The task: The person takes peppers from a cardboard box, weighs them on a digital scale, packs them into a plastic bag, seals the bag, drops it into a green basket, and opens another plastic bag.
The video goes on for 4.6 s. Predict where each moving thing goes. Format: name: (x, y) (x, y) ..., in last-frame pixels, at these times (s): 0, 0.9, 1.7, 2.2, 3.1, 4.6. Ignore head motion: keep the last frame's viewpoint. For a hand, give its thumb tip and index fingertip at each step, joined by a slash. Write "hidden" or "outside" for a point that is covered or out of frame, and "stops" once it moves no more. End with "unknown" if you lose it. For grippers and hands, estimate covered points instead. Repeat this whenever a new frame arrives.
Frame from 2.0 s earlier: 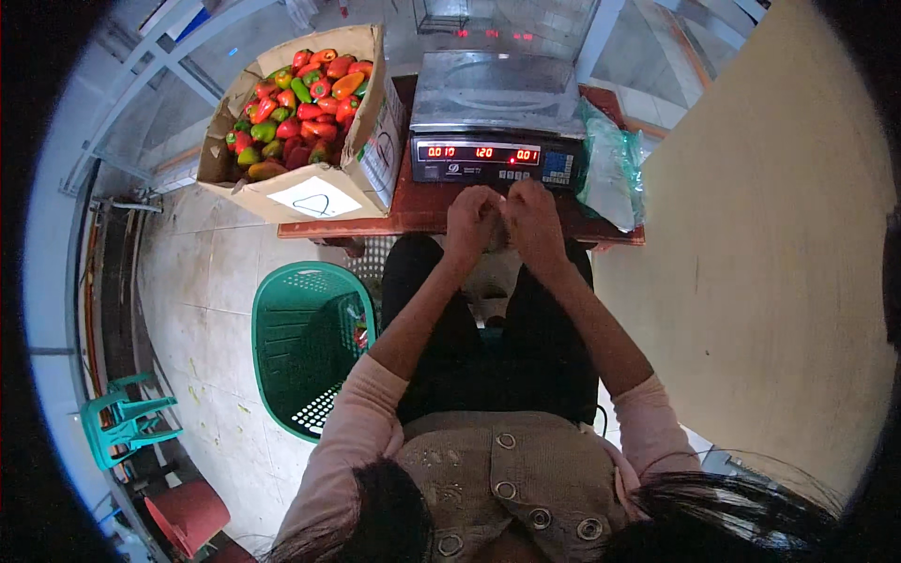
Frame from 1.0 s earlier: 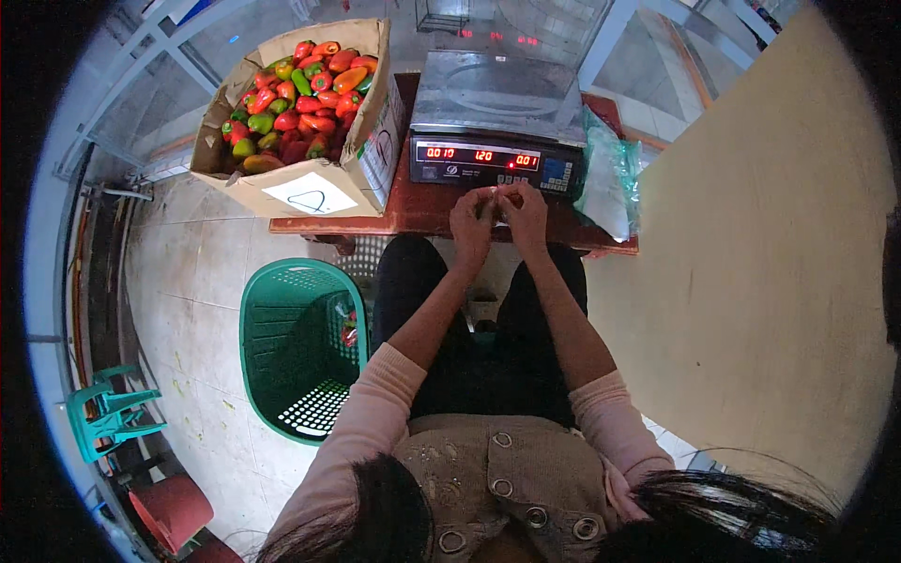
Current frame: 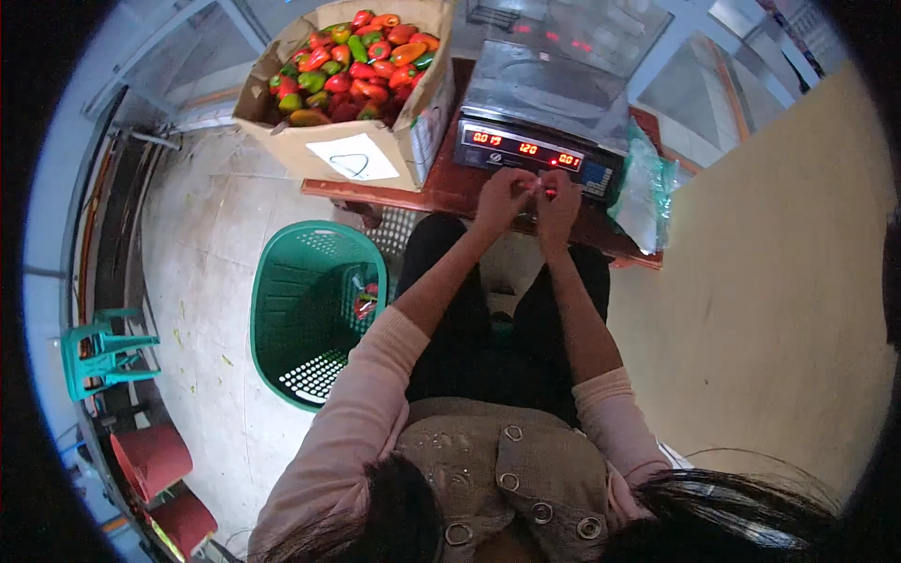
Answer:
small clear bag of peppers: (532, 204) (540, 201) (538, 206) (544, 230) (562, 279) (553, 294)
left hand: (532, 185)/(531, 175) (540, 180)/(533, 177) (536, 179)/(533, 174) (549, 205)/(549, 190) (580, 238)/(583, 223) (556, 251)/(564, 239)
right hand: (536, 181)/(544, 179) (545, 182)/(552, 173) (541, 183)/(545, 178) (550, 197)/(553, 194) (591, 231)/(592, 235) (584, 232)/(582, 236)

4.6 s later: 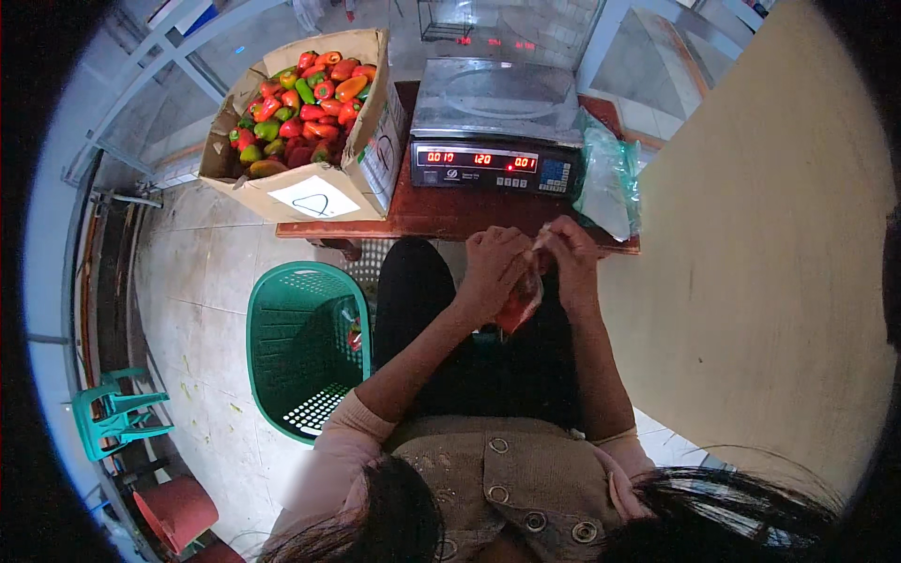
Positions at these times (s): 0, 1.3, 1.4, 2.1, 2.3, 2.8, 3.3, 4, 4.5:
small clear bag of peppers: (520, 300) (474, 326) (475, 325) (329, 322) (330, 338) (341, 340) (355, 346) stops
empty clear plastic bag: hidden hidden hidden hidden hidden (606, 187) (608, 193) (630, 169) (536, 236)
left hand: (521, 257)/(527, 244) (479, 325)/(485, 308) (476, 323)/(482, 307) (281, 312)/(282, 313) (302, 342)/(301, 341) (328, 359)/(325, 363) (329, 354)/(327, 353) (312, 262)/(300, 246) (524, 182)/(528, 177)
right hand: (545, 233)/(544, 237) (499, 318)/(500, 335) (496, 314)/(498, 331) (603, 224)/(606, 216) (592, 218)/(601, 200) (602, 205)/(606, 201) (620, 177)/(620, 181) (627, 96)/(621, 107) (636, 128)/(619, 112)

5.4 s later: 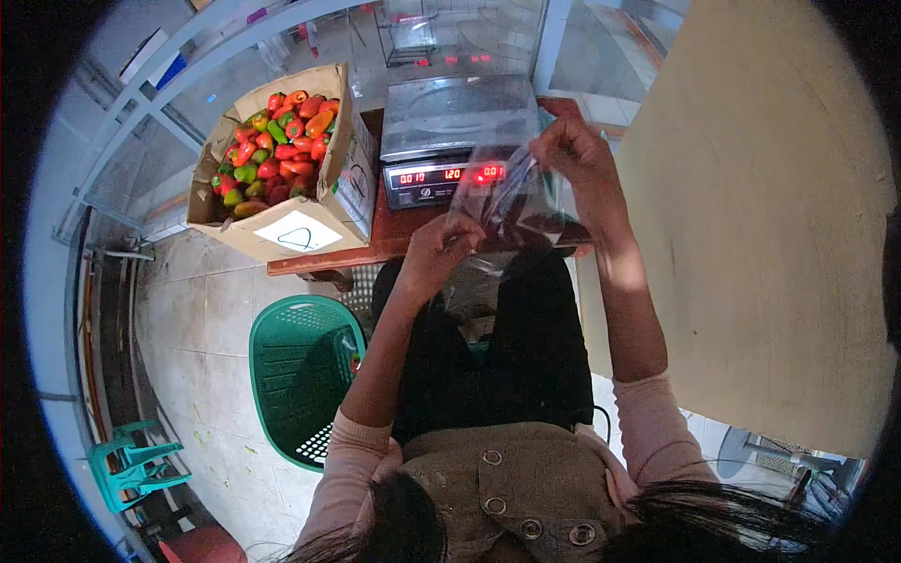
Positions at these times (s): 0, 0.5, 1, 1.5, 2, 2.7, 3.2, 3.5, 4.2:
empty clear plastic bag: (500, 218) (500, 227) (497, 200) (413, 230) (416, 231) (391, 213) (453, 224) (462, 243) (458, 258)
left hand: (474, 230)/(474, 232) (465, 226)/(470, 237) (487, 218)/(487, 210) (356, 184)/(363, 176) (343, 193)/(352, 185) (351, 199)/(372, 194) (397, 220)/(420, 218) (401, 223)/(426, 227) (407, 197)/(421, 208)
right hand: (539, 139)/(543, 155) (549, 132)/(543, 141) (544, 126)/(529, 139) (504, 237)/(465, 252) (492, 258)/(471, 263) (526, 245)/(526, 241) (537, 167)/(487, 168) (506, 196)/(495, 195) (499, 221)/(500, 223)

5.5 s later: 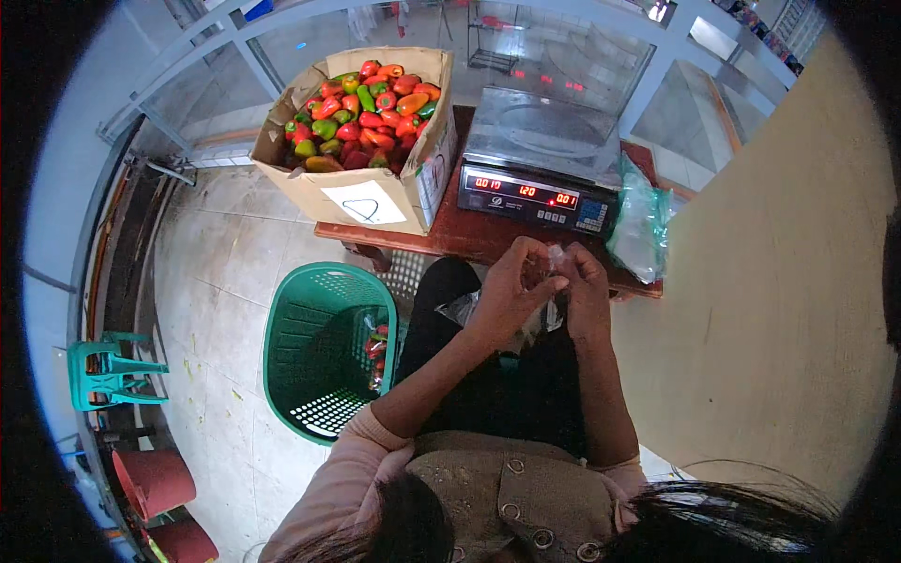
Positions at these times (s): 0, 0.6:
empty clear plastic bag: (521, 293) (539, 285)
left hand: (559, 273)/(548, 260) (526, 242)/(526, 246)

